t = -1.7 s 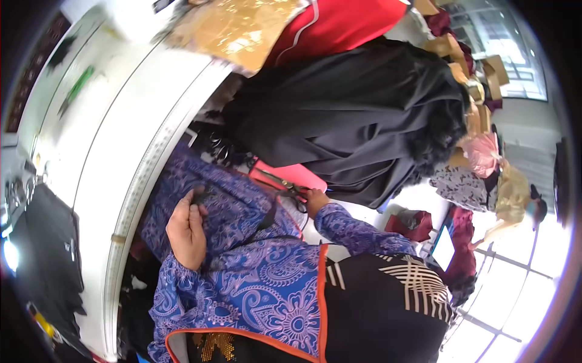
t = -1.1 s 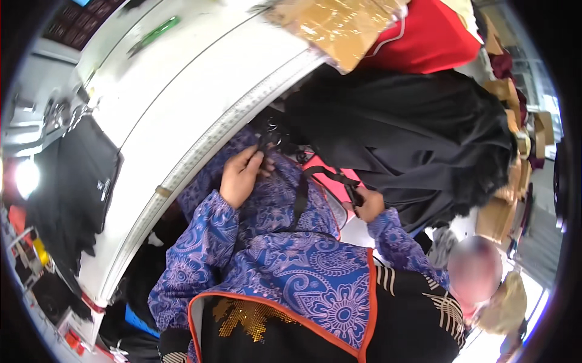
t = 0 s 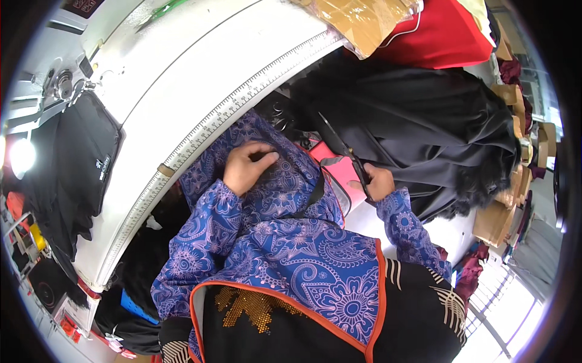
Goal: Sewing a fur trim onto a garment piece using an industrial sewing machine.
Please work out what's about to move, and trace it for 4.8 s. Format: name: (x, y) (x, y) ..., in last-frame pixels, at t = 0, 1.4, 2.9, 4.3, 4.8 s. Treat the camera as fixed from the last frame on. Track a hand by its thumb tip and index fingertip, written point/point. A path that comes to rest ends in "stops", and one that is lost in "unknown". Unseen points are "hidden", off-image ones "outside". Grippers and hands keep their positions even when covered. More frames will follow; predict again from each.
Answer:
black fur trim strip: hidden (206, 191) (205, 146) (199, 133) (204, 132)
left hand: (273, 153)/(270, 142) (139, 125)/(132, 113) (127, 118)/(122, 105) (120, 103)/(115, 98) (126, 103)/(123, 97)
right hand: (348, 184)/(362, 175) (176, 72)/(151, 70) (143, 86)/(125, 91) (137, 79)/(143, 70) (132, 74)/(139, 64)

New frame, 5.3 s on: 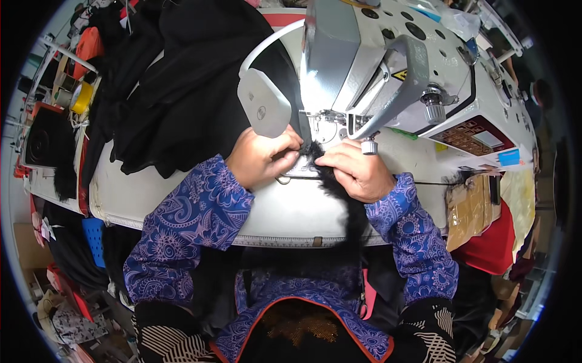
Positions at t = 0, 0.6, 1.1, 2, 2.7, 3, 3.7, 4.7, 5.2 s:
black fur trim strip: (353, 222) (311, 224) (283, 227) (270, 231) (269, 227) stops
black garment piece: (195, 95) (195, 95) (199, 101) (198, 106) stops
left hand: (291, 153)/(294, 147) (297, 143)/(296, 138) (297, 162)/(301, 146) (288, 170)/(294, 154) (299, 171)/(304, 157) (300, 165)/(304, 153) (301, 163)/(311, 156) stops
right hand: (336, 168)/(320, 159) (319, 158)/(309, 148) (317, 154)/(315, 142) (321, 159)/(309, 145) (335, 160)/(326, 151) (334, 158)/(326, 150) (338, 159)/(327, 152) (339, 171)/(327, 161) (336, 171)/(329, 156)

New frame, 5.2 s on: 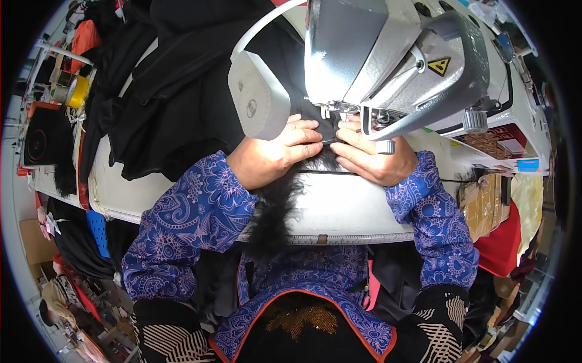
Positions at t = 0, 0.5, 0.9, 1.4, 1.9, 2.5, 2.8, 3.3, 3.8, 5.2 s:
black fur trim strip: (271, 221) (268, 214) (266, 210) (266, 209) (265, 207) (268, 211) (267, 212) (269, 216) (277, 219) (260, 215)
black garment piece: (195, 95) (194, 84) (194, 83) (192, 80) (195, 77) (195, 78) (194, 74) (197, 81) (204, 103) (199, 87)
left hand: (304, 152)/(319, 146) (296, 131)/(316, 126) (298, 127)/(317, 121) (302, 124)/(317, 116) (309, 110)/(322, 100) (295, 128)/(315, 120) (294, 113)/(299, 109) (300, 143)/(311, 131) (310, 153)/(324, 142) (299, 118)/(317, 111)
right hand: (346, 163)/(338, 147) (347, 147)/(337, 126) (340, 141)/(337, 126) (342, 143)/(334, 121) (346, 145)/(344, 132) (345, 141)/(335, 121) (345, 143)/(338, 125) (369, 139)/(359, 125) (365, 151)/(360, 144) (350, 134)/(345, 126)

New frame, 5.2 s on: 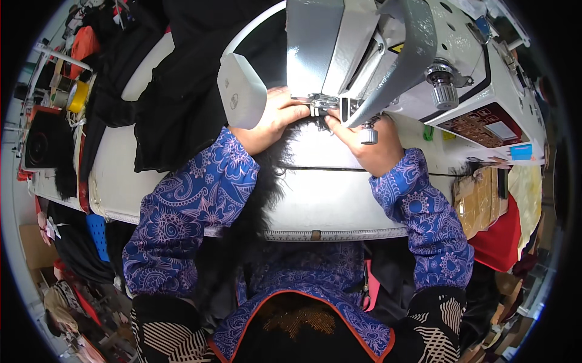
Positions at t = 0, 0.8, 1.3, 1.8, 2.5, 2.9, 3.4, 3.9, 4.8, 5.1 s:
black fur trim strip: (253, 213) (251, 210) (253, 211) (250, 217) (251, 212) (254, 210) (280, 176) (240, 189) (171, 222) (171, 213)
black garment piece: (193, 91) (192, 89) (192, 89) (192, 92) (196, 95) (194, 94) (195, 98) (190, 99) (210, 92) (210, 95)
left hand: (289, 118)/(306, 111) (291, 123)/(305, 119) (291, 119)/(306, 115) (288, 115)/(307, 110) (278, 150)/(288, 139) (284, 143)/(288, 137) (256, 205)/(257, 191) (226, 210)/(220, 201) unknown
right hand: (340, 132)/(334, 124) (335, 131)/(338, 125) (337, 126)/(337, 117) (381, 110)/(386, 102) (357, 138)/(364, 125) (343, 149)/(328, 142) (333, 142)/(323, 133) (304, 179)/(285, 167) (316, 175)/(318, 163) (263, 166)/(257, 146)

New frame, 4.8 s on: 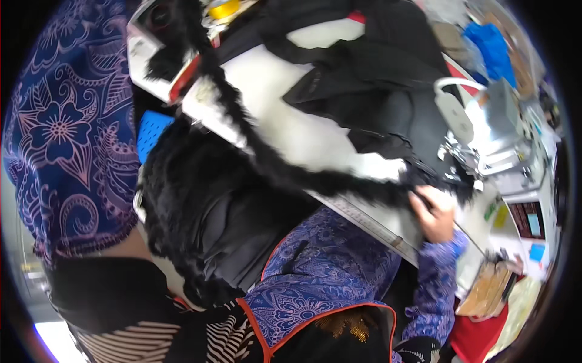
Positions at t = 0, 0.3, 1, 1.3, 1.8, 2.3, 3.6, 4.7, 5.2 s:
black fur trim strip: (268, 163) (289, 155) (347, 120) (317, 121) (302, 136) (288, 138) (304, 86) (285, 71) (290, 71)
black garment piece: (373, 91) (379, 94) (378, 81) (385, 83) (382, 85) (378, 80) (376, 78) (363, 88) (363, 86)
right hand: (411, 198)/(416, 190) (383, 168)/(389, 151) (438, 176)/(441, 173) (438, 175)/(440, 172) (436, 176)/(437, 173) (437, 175)/(439, 171) (440, 177)/(442, 172) (429, 186)/(431, 178) (430, 184)/(434, 177)

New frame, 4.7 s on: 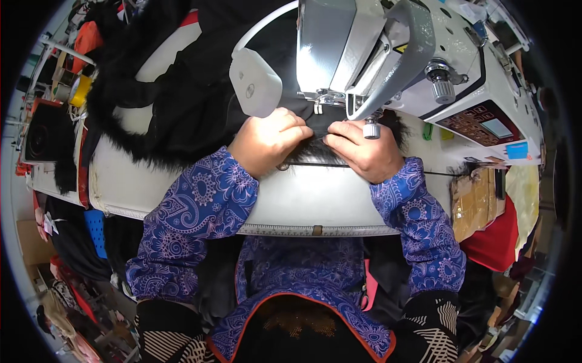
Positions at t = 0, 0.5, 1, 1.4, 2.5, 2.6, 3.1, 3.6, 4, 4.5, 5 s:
left hand: (297, 142)/(306, 130) (299, 139)/(303, 132) (304, 141)/(308, 129) (307, 136)/(313, 122) (304, 144)/(306, 137) (304, 146)/(306, 139) (301, 143)/(307, 133) (302, 130)/(304, 123) (305, 120)/(309, 111) (305, 115)/(309, 107) (298, 116)/(300, 109)
right hand: (337, 146)/(333, 138) (337, 143)/(337, 134) (337, 141)/(336, 129) (330, 150)/(323, 135) (334, 143)/(331, 136) (333, 142)/(333, 137) (336, 142)/(330, 133) (337, 131)/(332, 128) (349, 141)/(348, 143) (353, 139)/(349, 141) (354, 137)/(352, 140)

